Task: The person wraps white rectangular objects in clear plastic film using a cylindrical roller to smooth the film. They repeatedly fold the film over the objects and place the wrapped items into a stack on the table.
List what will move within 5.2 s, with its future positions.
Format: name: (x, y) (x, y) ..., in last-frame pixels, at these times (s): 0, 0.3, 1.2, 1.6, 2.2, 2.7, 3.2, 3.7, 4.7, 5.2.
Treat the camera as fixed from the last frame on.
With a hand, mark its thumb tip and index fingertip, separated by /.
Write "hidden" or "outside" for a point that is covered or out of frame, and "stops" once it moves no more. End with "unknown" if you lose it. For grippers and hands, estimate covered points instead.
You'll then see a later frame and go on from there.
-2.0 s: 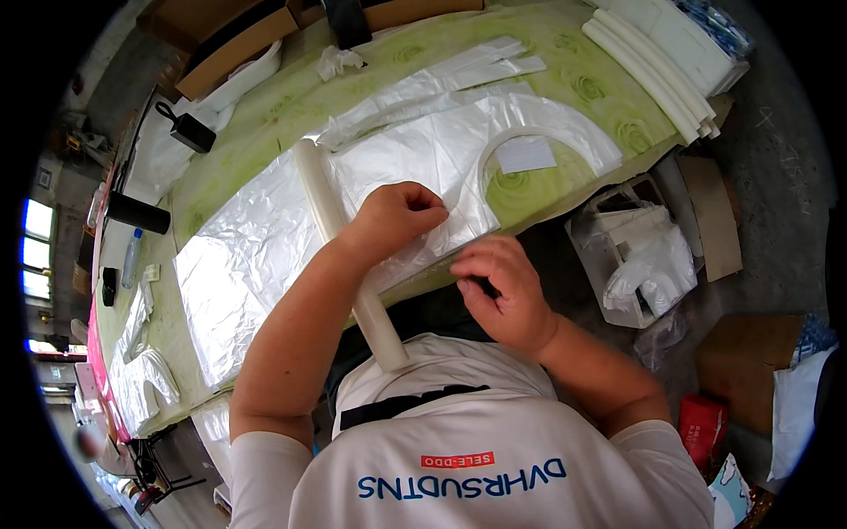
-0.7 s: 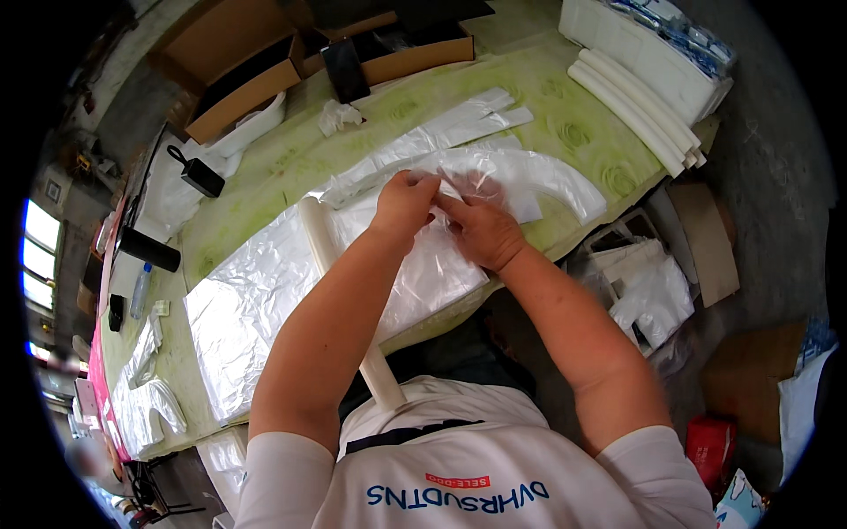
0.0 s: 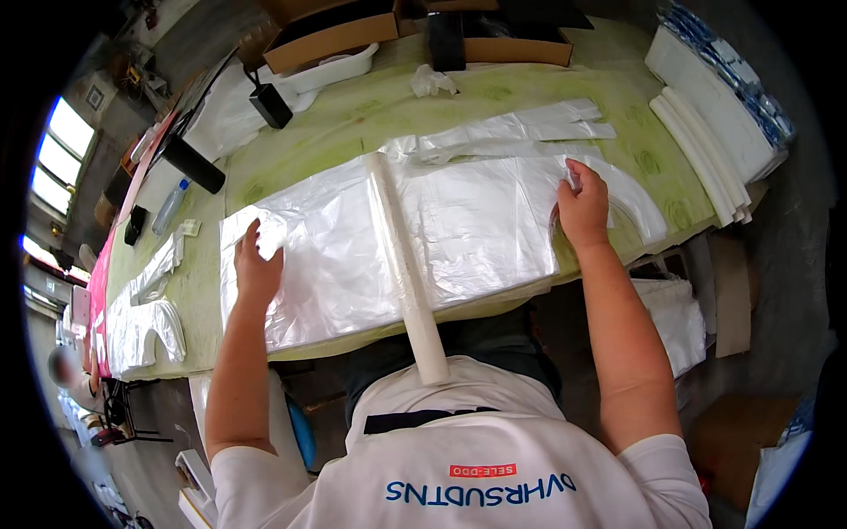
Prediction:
white cylindrical roller: (405, 266) (405, 266) (384, 273) (362, 276) (361, 277) (357, 277) (332, 285) (269, 300) (219, 318) (364, 324)
translucent plastic film sheet: (397, 245) (397, 241) (372, 243) (371, 240) (358, 242) (340, 244) (324, 259) (266, 279) (212, 297) (357, 291)
left hand: (283, 248)/(266, 222) (381, 259)/(375, 222) (389, 247)/(388, 225) (364, 273)/(367, 241) (364, 274)/(367, 244) (314, 250)/(309, 236) (318, 261)/(324, 256) (277, 277)/(270, 262) (227, 313)/(205, 283) (378, 350)/(344, 300)
right hand: (566, 184)/(570, 163) (565, 197)/(565, 176) (409, 287)/(396, 267) (401, 192)/(404, 165) (501, 204)/(495, 172) (345, 287)/(327, 257) (368, 327)/(354, 319) (393, 364)/(378, 359) (413, 366)/(398, 363) (407, 330)/(398, 329)

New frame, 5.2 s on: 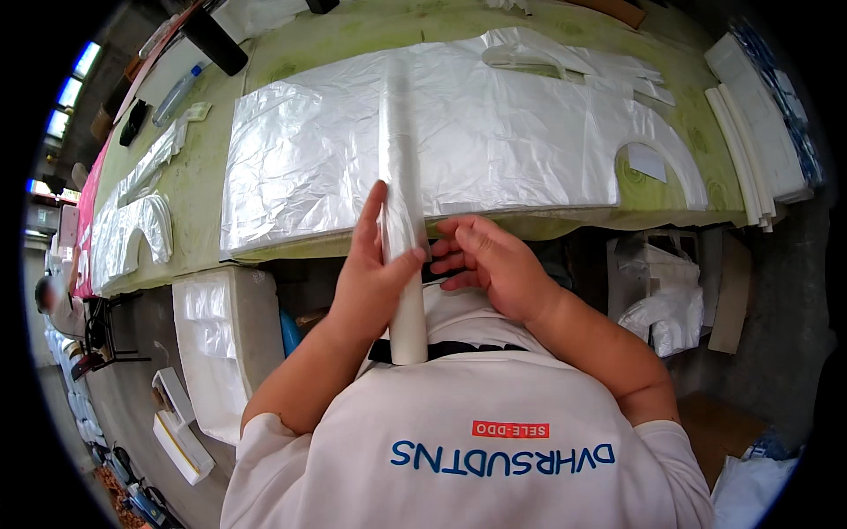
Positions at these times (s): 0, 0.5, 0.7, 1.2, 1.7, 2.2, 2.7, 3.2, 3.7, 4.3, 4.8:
white cylindrical roller: (401, 218) (400, 216) (430, 194) (496, 197) (509, 217) (499, 215) (478, 199) (574, 314) (601, 226) (526, 92) (534, 101)
translucent plastic film sheet: (400, 179) (396, 182) (427, 160) (484, 169) (493, 184) (482, 182) (462, 164) (459, 162) (457, 137) (459, 180) (464, 210)
left hand: (416, 251)/(378, 190) (422, 277)/(373, 217) (439, 256)/(406, 204) (472, 143)/(474, 113) (441, 93)/(425, 103) (435, 81)/(425, 101) (406, 72)/(407, 81) (407, 81)/(400, 80) (466, 196)/(477, 122) (455, 232)/(496, 207) (448, 229)/(454, 166)
right hand: (456, 230)/(438, 231) (419, 240)/(417, 246) (441, 218)/(435, 212) (516, 246)/(514, 219) (543, 268)/(532, 241) (536, 259)/(524, 230) (505, 257)/(505, 221) (603, 403)/(603, 365) (637, 341)/(637, 297) (584, 142)/(586, 107) (478, 210)/(476, 192)

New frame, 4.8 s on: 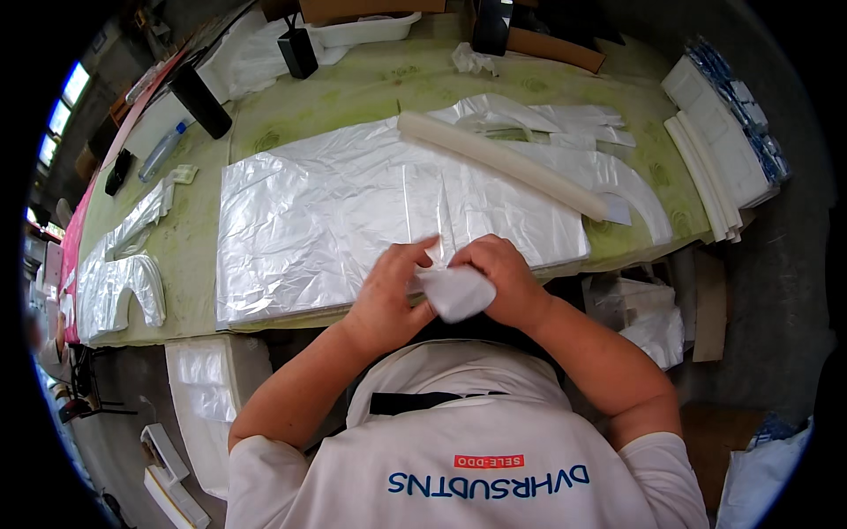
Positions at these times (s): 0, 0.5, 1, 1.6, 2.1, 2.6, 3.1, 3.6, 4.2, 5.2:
translucent plastic film sheet: (447, 280) (436, 241) (456, 256) (461, 234) (455, 223) (451, 225) (457, 318) (439, 330) (197, 400) hidden
left hand: (434, 298)/(435, 241) (444, 276)/(439, 208) (450, 319)/(473, 255) (441, 253)/(433, 235) (449, 246)/(437, 205) (470, 336)/(464, 304) (452, 307)/(459, 297) (423, 331)/(425, 319) (179, 404)/(179, 394) (168, 366)/(160, 360)
right hand: (460, 279)/(457, 263) (450, 246)/(455, 223) (483, 290)/(482, 250) (484, 257)/(487, 248) (475, 233)/(483, 232) (476, 240)/(467, 202) (466, 304)/(466, 282) (460, 310)/(460, 299) (447, 316)/(443, 312) (574, 215)/(571, 178)

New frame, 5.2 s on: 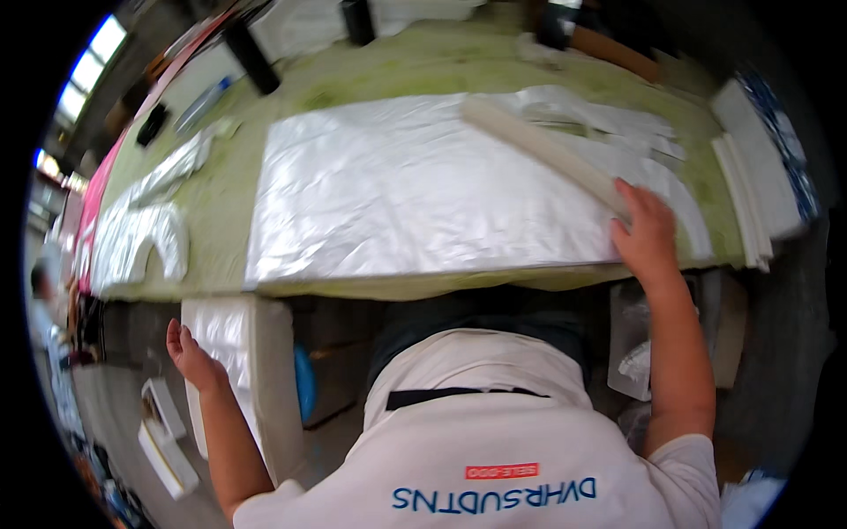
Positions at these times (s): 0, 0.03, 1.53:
white cylindrical roller: (552, 156) (553, 154) (515, 226)
translucent plastic film sheet: (437, 185) (437, 185) (517, 189)
left hand: (182, 327)/(174, 319) (190, 318)/(182, 308) (585, 194)/(581, 193)
right hand: (625, 219)/(627, 181) (622, 224)/(624, 185) (608, 268)/(611, 251)

